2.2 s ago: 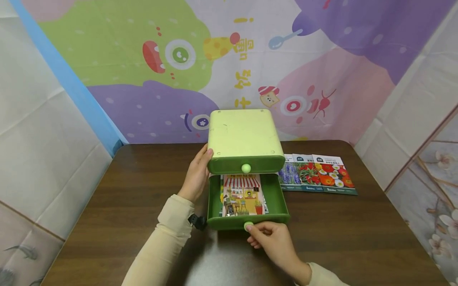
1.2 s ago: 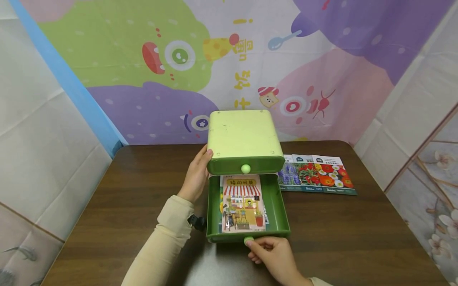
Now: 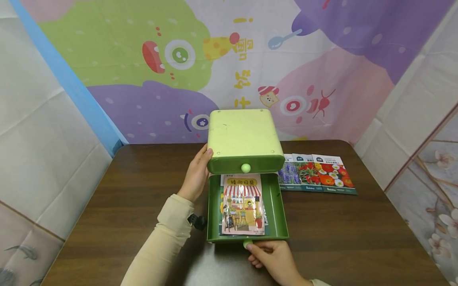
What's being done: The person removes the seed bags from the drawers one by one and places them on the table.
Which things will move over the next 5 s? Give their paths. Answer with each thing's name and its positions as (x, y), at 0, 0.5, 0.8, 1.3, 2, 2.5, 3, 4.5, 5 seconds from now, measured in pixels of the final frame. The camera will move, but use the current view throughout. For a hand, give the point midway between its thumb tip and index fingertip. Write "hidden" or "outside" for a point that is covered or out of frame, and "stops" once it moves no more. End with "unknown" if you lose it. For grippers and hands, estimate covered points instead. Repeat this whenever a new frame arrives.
pink seed bag with shop illustration: (243, 205) (243, 205) (243, 205) (243, 205) (243, 205) (243, 205) (242, 205) (235, 207) (233, 207)
right hand: (244, 242) (250, 243) (254, 246) (260, 219) (249, 191) (241, 191) (240, 193) (237, 192) (240, 188)

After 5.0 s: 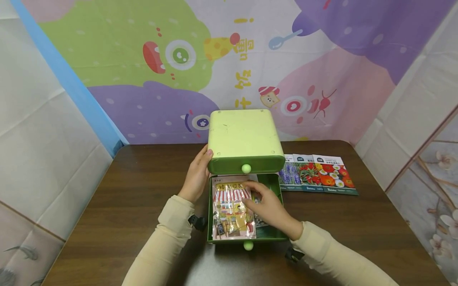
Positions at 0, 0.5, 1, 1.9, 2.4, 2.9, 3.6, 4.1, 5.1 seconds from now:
pink seed bag with shop illustration: (233, 207) (233, 207) (233, 207) (233, 206) (239, 202) (246, 202) (267, 212) (289, 214) (321, 194)
right hand: (240, 189) (246, 182) (250, 180) (241, 200) (245, 192) (250, 194) (269, 201) (287, 202) (320, 185)

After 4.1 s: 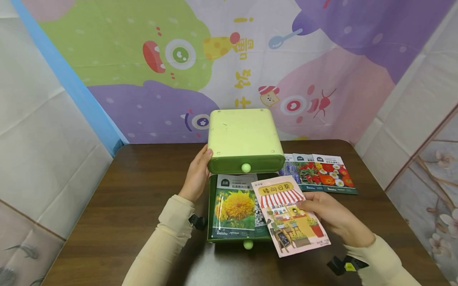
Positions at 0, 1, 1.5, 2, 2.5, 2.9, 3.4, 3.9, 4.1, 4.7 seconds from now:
pink seed bag with shop illustration: (288, 214) (321, 194) (313, 198) (302, 204) (298, 206) (297, 206) (297, 208) (296, 209) (296, 209) (297, 204)
right hand: (287, 201) (320, 184) (311, 188) (302, 196) (298, 199) (299, 202) (301, 205) (303, 207) (303, 207) (300, 190)

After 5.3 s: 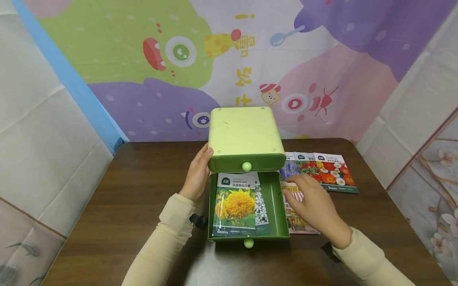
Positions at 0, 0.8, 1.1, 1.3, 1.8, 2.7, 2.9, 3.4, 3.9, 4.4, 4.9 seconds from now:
right hand: (279, 184) (242, 203) (240, 207) unknown

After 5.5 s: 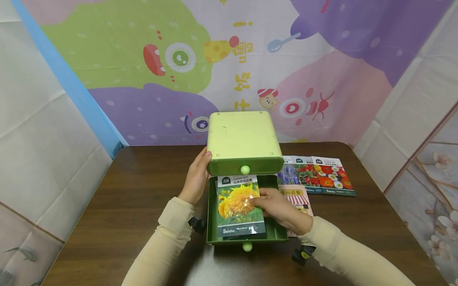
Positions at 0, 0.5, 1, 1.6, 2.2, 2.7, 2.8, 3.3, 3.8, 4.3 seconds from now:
yellow sunflower seed bag: (240, 204) (247, 206) (262, 208) (290, 202) (318, 193) (327, 194) (329, 195) (329, 206) (328, 210) (328, 211)
right hand: (246, 198) (252, 199) (265, 200) (290, 193) (322, 186) (329, 191) (330, 193) (329, 205) (331, 210) (334, 212)

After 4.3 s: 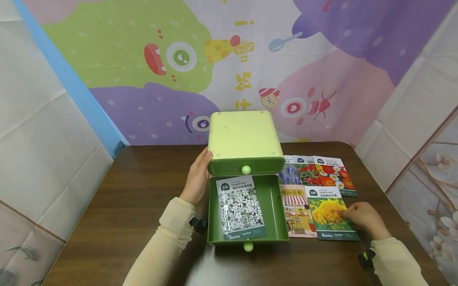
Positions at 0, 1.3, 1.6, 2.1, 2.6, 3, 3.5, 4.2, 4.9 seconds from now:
right hand: (335, 213) (336, 213) (336, 206) (326, 189) (300, 182) (271, 190) (247, 197) (242, 204) (239, 203)

